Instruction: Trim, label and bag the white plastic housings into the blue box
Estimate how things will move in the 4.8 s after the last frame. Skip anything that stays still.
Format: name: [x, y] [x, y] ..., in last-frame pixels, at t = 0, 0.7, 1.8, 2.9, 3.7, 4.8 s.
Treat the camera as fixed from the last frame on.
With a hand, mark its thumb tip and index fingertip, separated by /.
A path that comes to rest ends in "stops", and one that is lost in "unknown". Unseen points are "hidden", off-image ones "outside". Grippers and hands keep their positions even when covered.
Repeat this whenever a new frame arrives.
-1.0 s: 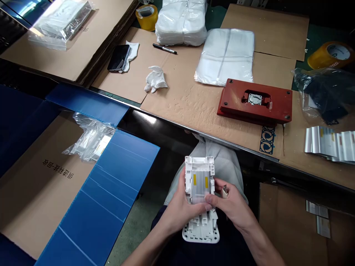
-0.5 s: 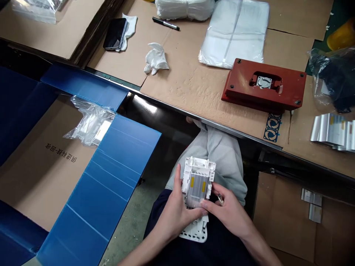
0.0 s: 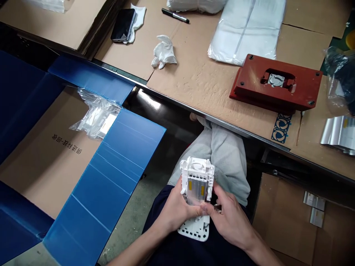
white plastic housing with silver label: [196, 198] [198, 195] [200, 189] [197, 188] [199, 186] [194, 170]
beige utility knife: [218, 208] [220, 206] [220, 197] [216, 198] [225, 188] hidden
left hand: [210, 209]/[199, 176] [210, 207]/[199, 177] [211, 203]/[200, 176] [209, 202]/[197, 178] [201, 170]/[199, 161] [203, 159]/[192, 149]
right hand: [204, 204]/[200, 180] [203, 201]/[202, 187] [204, 196]/[202, 182] [203, 196]/[202, 187] [204, 188]/[199, 172] unknown

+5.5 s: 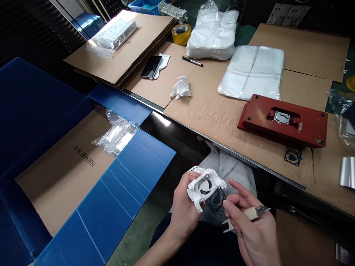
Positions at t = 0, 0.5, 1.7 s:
black square fan gasket sticker: [217, 199] [210, 192] [209, 193]

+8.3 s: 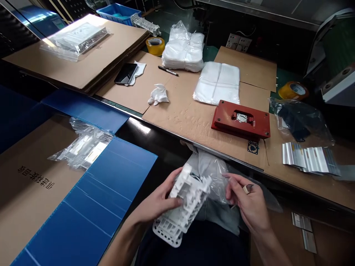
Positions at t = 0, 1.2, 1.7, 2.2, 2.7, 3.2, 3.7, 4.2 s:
white plastic housing with silver label: [182, 205] [190, 194] [187, 187] [201, 180] [203, 174] [199, 169] [212, 183] [201, 180]
beige utility knife: [244, 192] [205, 228] [212, 218] [226, 188] [226, 190] [224, 188] [246, 190] [231, 190]
clear plastic bag: [230, 185] [222, 174] [202, 162] [191, 169] [191, 165] [190, 165] [197, 169] [199, 162]
left hand: [185, 200]/[184, 169] [194, 179]/[188, 171] [174, 173]/[176, 177] [180, 173]/[179, 183] [181, 181]/[178, 184] [171, 172]/[169, 184] [178, 168]/[175, 181] [180, 169]/[182, 185]
right hand: [229, 179]/[222, 176] [194, 220]/[187, 212] [200, 219]/[197, 223] [213, 184]/[215, 183] [220, 174]/[219, 169] [220, 174]/[221, 174] [229, 196]/[223, 189] [212, 191]/[213, 195]

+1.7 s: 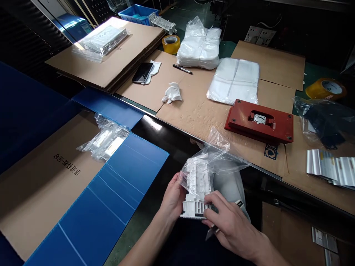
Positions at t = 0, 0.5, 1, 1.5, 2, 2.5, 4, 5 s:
white plastic housing with silver label: [198, 186] [212, 180] [215, 175] [210, 170] [225, 185] [213, 181] [187, 181] [188, 178]
beige utility knife: [223, 220] [239, 192] [239, 194] [237, 191] [264, 198] [245, 195] [224, 191] [273, 202]
clear plastic bag: [214, 163] [202, 169] [203, 165] [202, 165] [210, 169] [212, 162] [188, 196] [198, 187]
left hand: [186, 171]/[187, 175] [191, 172]/[190, 182] [191, 180]/[189, 183] [183, 170]/[181, 181] [190, 167]/[186, 180] [193, 168]/[194, 184] [186, 168]/[196, 170] [190, 177]/[192, 165]
right hand: [209, 220]/[207, 223] [225, 186]/[227, 186] [233, 177]/[233, 172] [234, 177]/[234, 177] [244, 201]/[237, 193] [224, 194]/[225, 198] [206, 193]/[202, 185] [246, 188]/[241, 176]

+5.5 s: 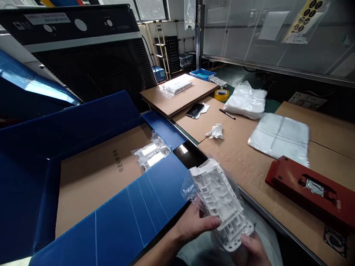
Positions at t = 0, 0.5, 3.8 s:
white plastic housing with silver label: [221, 203] [199, 204] hidden
clear plastic bag: [215, 201] [199, 204] hidden
left hand: [221, 220]/[221, 191] [178, 191]/[188, 185] unknown
right hand: [241, 227]/[231, 207] [227, 204]/[208, 214] outside

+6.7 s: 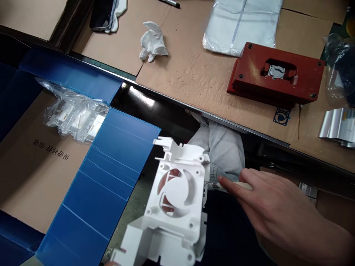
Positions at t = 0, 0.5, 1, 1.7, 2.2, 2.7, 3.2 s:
beige utility knife: [236, 185] [234, 184] [241, 156] [228, 178] [216, 178] [219, 176] [226, 160]
white plastic housing: hidden hidden hidden [190, 170] [202, 180] [199, 179] [202, 167]
right hand: [241, 194]/[222, 183] [242, 192]/[221, 178] [249, 169]/[238, 160] [233, 180]/[219, 173] [213, 248]/[189, 218] [213, 237]/[195, 209] [208, 190]/[208, 147]

